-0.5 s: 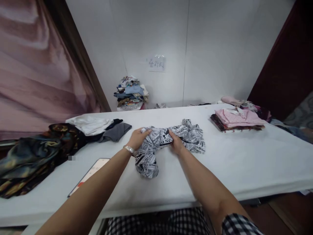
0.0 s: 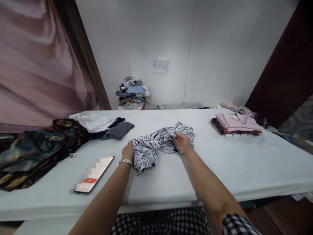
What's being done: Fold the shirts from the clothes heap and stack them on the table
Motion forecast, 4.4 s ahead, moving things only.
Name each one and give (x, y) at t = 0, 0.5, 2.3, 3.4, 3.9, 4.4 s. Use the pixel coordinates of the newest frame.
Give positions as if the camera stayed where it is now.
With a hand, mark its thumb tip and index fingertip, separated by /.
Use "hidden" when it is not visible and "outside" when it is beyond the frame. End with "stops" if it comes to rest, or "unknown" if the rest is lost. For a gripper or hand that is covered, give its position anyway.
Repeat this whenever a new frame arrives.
black and white newspaper print shirt: (160, 141) (158, 145) (153, 146) (148, 150) (153, 151) (153, 151)
left hand: (134, 144)/(135, 144) (134, 141)/(132, 141) (134, 143)/(132, 141) (132, 140)/(130, 140) (124, 148)/(126, 148) (124, 153)/(127, 150)
right hand: (176, 133)/(174, 134) (189, 148)/(189, 150) (213, 128)/(214, 127) (193, 149)/(190, 147) (165, 172)/(161, 170) (155, 152)/(151, 146)

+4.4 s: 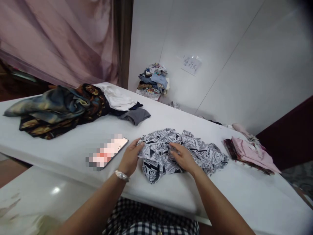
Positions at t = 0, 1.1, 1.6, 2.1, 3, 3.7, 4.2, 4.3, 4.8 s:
black and white newspaper print shirt: (177, 154) (164, 146) (169, 147) (175, 147) (176, 150) (176, 151) (185, 139) (186, 140) (190, 142)
left hand: (146, 143)/(146, 139) (136, 146)/(131, 137) (155, 170)/(157, 157) (146, 161)/(146, 158) (152, 152)/(154, 150) (159, 132)/(153, 128) (167, 102)/(160, 103) (169, 105)/(161, 103) (170, 155)/(171, 149)
right hand: (171, 152)/(168, 145) (180, 119)/(182, 112) (206, 148)/(206, 148) unknown

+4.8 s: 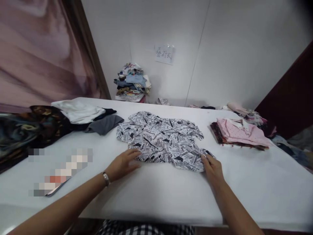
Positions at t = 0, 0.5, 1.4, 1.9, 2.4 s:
black and white newspaper print shirt: (161, 140) (161, 146) (151, 140) (150, 154) (148, 148)
left hand: (138, 161)/(141, 153) (119, 153)/(124, 150) (128, 142)/(128, 147) (133, 167)/(135, 163) (123, 180)/(123, 182)
right hand: (202, 157)/(199, 159) (208, 155)/(209, 160) (172, 168)/(173, 159) (226, 185)/(229, 191) unknown

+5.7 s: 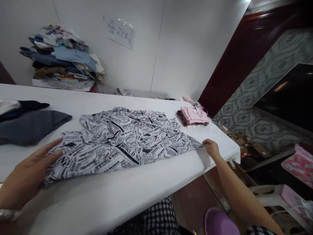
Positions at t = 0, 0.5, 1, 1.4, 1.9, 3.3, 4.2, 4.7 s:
black and white newspaper print shirt: (128, 142) (126, 144) (134, 144) (135, 145) (124, 148) (129, 145) (130, 142) (128, 142)
right hand: (207, 145)/(202, 144) (177, 135)/(177, 134) (184, 134)/(183, 135) (181, 132)/(180, 131) (111, 123)/(112, 127) (181, 130)/(182, 131) (194, 133)/(195, 132) (190, 142)/(189, 142)

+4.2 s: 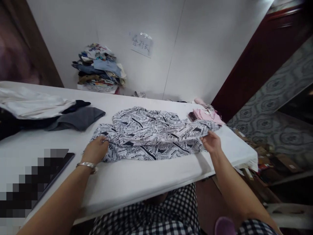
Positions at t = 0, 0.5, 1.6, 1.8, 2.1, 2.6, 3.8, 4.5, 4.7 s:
black and white newspaper print shirt: (149, 135) (147, 135) (157, 141) (157, 141) (154, 141) (149, 143) (148, 144) (150, 142) (149, 141)
left hand: (107, 141)/(107, 141) (116, 147)/(114, 146) (105, 168)/(107, 173) (110, 170)/(109, 170) (114, 145)/(114, 147) (124, 118)/(120, 116) (127, 117)/(122, 117) stops
right hand: (206, 132)/(207, 132) (202, 141)/(201, 141) (208, 148)/(209, 148) (207, 148)/(206, 144) (187, 142)/(185, 136) (172, 149)/(169, 139) (177, 104)/(179, 103) (186, 116)/(185, 117) (186, 114)/(185, 113)

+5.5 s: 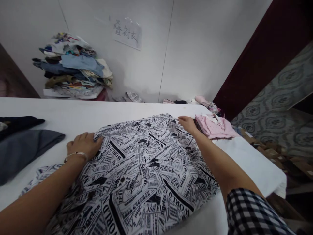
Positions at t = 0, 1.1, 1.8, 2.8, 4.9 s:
black and white newspaper print shirt: (138, 171) (137, 171) (138, 171) (140, 173) (131, 178)
left hand: (102, 137)/(95, 137) (102, 137)/(95, 136) (102, 137)/(95, 136) (101, 138)/(94, 136) (97, 118)/(101, 117)
right hand: (179, 120)/(178, 117) (183, 146)/(179, 145) (197, 140)/(195, 137) (171, 126)/(169, 124) (163, 126)/(159, 119)

